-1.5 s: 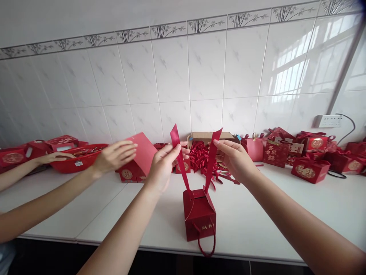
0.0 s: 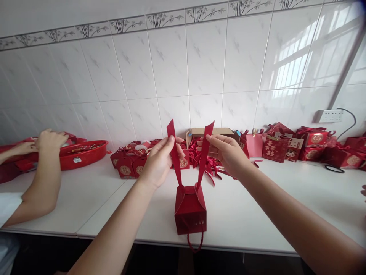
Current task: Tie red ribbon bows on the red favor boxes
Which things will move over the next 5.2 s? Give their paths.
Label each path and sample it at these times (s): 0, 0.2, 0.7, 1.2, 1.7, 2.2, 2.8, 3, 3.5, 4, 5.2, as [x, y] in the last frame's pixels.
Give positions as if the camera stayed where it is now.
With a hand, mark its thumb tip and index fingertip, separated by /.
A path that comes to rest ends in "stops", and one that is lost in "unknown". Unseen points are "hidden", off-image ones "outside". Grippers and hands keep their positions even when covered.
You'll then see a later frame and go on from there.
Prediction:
red satin ribbon: [189, 183] [189, 180] [188, 164] [189, 165] [191, 197] [191, 197] [192, 199] [191, 199] [195, 199] [197, 195] [193, 191]
left hand: [175, 136]/[182, 143] [187, 143]/[191, 154] [186, 156]/[188, 166] [186, 160]/[188, 167] [143, 216]/[139, 223] [185, 198]/[181, 192] [186, 199]/[174, 206] [184, 198]/[175, 205] [186, 198]/[172, 204] [184, 197]/[177, 196] [186, 192]/[179, 196]
right hand: [206, 135]/[203, 142] [199, 141]/[199, 145] [198, 156]/[190, 158] [203, 160]/[194, 158] [246, 199]/[247, 200] [201, 189]/[203, 196] [200, 196]/[206, 209] [202, 194]/[208, 207] [206, 192]/[214, 204] [213, 183]/[216, 196] [196, 186]/[195, 193]

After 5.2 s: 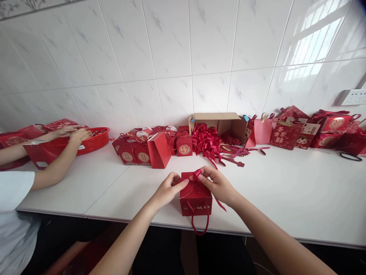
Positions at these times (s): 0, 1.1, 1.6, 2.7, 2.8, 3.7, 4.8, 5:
red square favor box with cord handles: [196, 196] [194, 199] [194, 201] [191, 204] [190, 204] [193, 207] [195, 206] [195, 205]
red satin ribbon: [195, 179] [193, 172] [189, 177] [193, 181] [192, 177] [195, 190] [193, 196] [193, 195]
left hand: [188, 179]/[181, 183] [187, 158]/[189, 162] [189, 178]/[187, 181] [190, 177]/[190, 174] [189, 176]/[187, 174] [188, 184]/[194, 186] [181, 187]/[188, 189] [182, 187]/[187, 188]
right hand: [197, 174]/[197, 181] [192, 173]/[192, 185] [192, 175]/[195, 173] [191, 180]/[192, 190] [191, 179]/[191, 189] [199, 185]/[197, 176] [202, 191]/[186, 197] [202, 191]/[186, 197]

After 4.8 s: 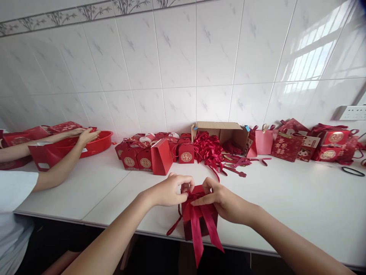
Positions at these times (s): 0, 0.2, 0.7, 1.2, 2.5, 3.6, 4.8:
left hand: [185, 195]/[191, 197] [186, 194]/[191, 196] [196, 199]/[196, 201] [193, 193]/[189, 195] [200, 192]/[188, 196] [203, 195]/[195, 197] [203, 200]/[194, 198]
right hand: [206, 200]/[190, 205] [205, 199]/[190, 205] [206, 201]/[190, 208] [209, 203]/[190, 211] [204, 190]/[205, 194] [206, 187]/[216, 199] [212, 193]/[205, 186]

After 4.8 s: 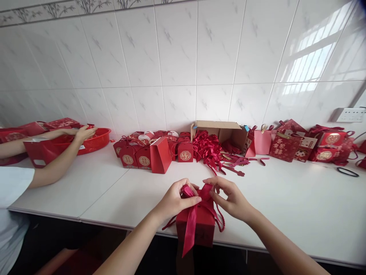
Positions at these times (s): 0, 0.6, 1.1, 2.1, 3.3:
red square favor box with cord handles: [196, 219] [196, 221] [195, 221] [197, 218] [332, 160]
red satin ribbon: [198, 199] [199, 198] [199, 199] [197, 200] [333, 150]
left hand: [202, 198]/[193, 196] [202, 196]/[192, 197] [203, 198]/[190, 196] [192, 181]/[195, 183] [179, 199]/[177, 198]
right hand: [211, 191]/[204, 184] [208, 188]/[208, 187] [213, 191]/[210, 185] [214, 198]/[208, 177] [256, 207]/[274, 197]

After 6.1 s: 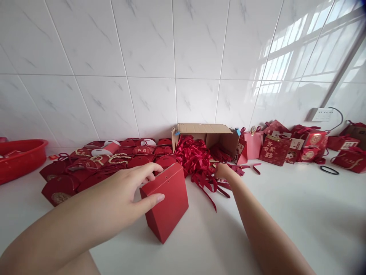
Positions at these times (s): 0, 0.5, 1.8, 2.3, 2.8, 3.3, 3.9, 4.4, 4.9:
plain red tapered favor box: [166, 202] [162, 214] [162, 214] [165, 198] [190, 188] [187, 181] [186, 181] [197, 173] [211, 166]
dark red handle strap: hidden [208, 185] [210, 205] [256, 195] [196, 189] [192, 185] [195, 175] [211, 169] [172, 150]
left hand: [161, 194]/[163, 173] [183, 161]/[189, 158] [183, 181]/[183, 159] [161, 182]/[162, 159] [171, 140]/[134, 107] [168, 135]/[172, 144] [181, 149]/[181, 152] [211, 172]/[195, 145] [169, 154]/[163, 155]
right hand: [209, 161]/[205, 157] [212, 170]/[215, 164] [220, 187]/[225, 180] [293, 168]/[290, 160] [195, 158]/[199, 156] [195, 161]/[200, 162] [198, 158]/[200, 156] [207, 145]/[215, 144] [212, 146]/[219, 145]

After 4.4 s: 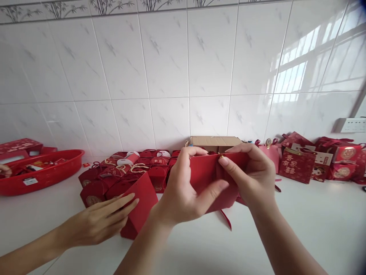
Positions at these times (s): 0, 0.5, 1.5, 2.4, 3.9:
plain red tapered favor box: [213, 182] [222, 176] [211, 184] [208, 182] [202, 198]
dark red handle strap: [224, 180] [188, 162] [195, 174] [194, 183] [195, 170]
left hand: [224, 182]/[209, 158] [188, 165]/[182, 165] [200, 164]/[207, 167] [204, 176]/[210, 172] [204, 171]/[200, 162]
right hand: [221, 158]/[227, 157] [225, 159]/[231, 158] [214, 180]/[215, 181] [215, 176]/[216, 180] [208, 173]/[215, 175]

